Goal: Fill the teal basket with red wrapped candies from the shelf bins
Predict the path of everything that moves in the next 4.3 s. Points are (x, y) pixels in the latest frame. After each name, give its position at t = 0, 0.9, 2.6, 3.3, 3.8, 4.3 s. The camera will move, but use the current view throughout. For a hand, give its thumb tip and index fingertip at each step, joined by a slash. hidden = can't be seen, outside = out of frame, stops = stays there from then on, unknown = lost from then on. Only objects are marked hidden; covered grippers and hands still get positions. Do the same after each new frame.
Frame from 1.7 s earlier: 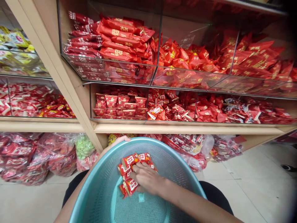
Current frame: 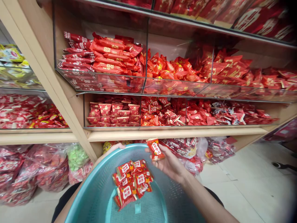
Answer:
teal plastic basket: hidden (133, 192) (134, 196) (135, 198) (135, 195) (139, 185)
red candy packet with white label: (155, 149) (130, 151) (141, 159) (134, 174) (130, 184) (130, 184)
right hand: (158, 145)/(149, 146) (131, 147)/(133, 149) (142, 149)/(142, 153) (121, 188)/(122, 187) (141, 154)/(140, 157) (164, 112)/(162, 111)

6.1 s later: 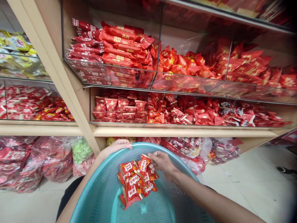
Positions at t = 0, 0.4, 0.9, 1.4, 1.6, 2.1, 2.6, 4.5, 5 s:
teal plastic basket: hidden hidden hidden (138, 183) (142, 178) (143, 171) (143, 172) (140, 185) (140, 185)
right hand: (147, 153)/(154, 158) (147, 158)/(149, 163) (150, 157)/(153, 160) (149, 152)/(153, 157) (158, 133)/(160, 139) (150, 104)/(149, 103) (153, 99)/(152, 99) (132, 164)/(131, 149) (136, 163)/(135, 155)

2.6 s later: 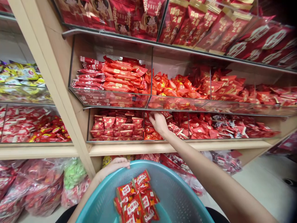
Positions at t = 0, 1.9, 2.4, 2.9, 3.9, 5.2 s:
teal plastic basket: (143, 197) (140, 215) (140, 215) (140, 215) (144, 199) (141, 208)
red candy packet with white label: hidden (131, 176) (134, 179) (124, 188) (127, 187) (127, 187)
left hand: (130, 164)/(128, 168) (128, 172)/(127, 172) unknown
right hand: (150, 116)/(149, 116) (131, 188)/(129, 170) (135, 187)/(133, 177) (130, 190)/(128, 185) (156, 117)/(157, 114) (145, 173)/(147, 180)

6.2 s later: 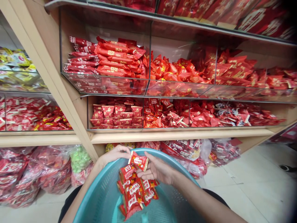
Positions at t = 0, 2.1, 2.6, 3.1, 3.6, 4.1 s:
red candy packet with white label: (138, 161) hidden hidden (131, 183) (135, 181) (135, 181)
right hand: (146, 152)/(138, 167) (143, 176)/(140, 174) (118, 190)/(122, 186) (134, 192)/(135, 183) (158, 119)/(159, 115) (151, 115)/(152, 112)

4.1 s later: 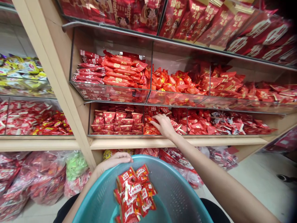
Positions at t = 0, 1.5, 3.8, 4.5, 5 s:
teal plastic basket: (141, 195) (138, 198) (138, 204) (137, 204) (140, 204)
red candy packet with white label: hidden (146, 174) (145, 187) (144, 192) (146, 187)
right hand: (152, 122)/(152, 119) (153, 167)/(153, 168) (145, 198)/(137, 178) (143, 205)/(132, 180) (191, 184)/(191, 170)

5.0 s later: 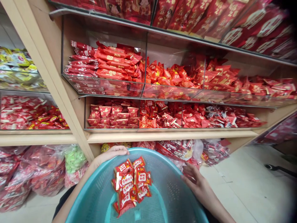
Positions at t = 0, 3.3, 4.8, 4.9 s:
teal plastic basket: (135, 190) (160, 173) (158, 179) (158, 179)
right hand: (183, 172)/(184, 160) (187, 164)/(180, 162) (171, 160)/(168, 156) (171, 162)/(168, 157)

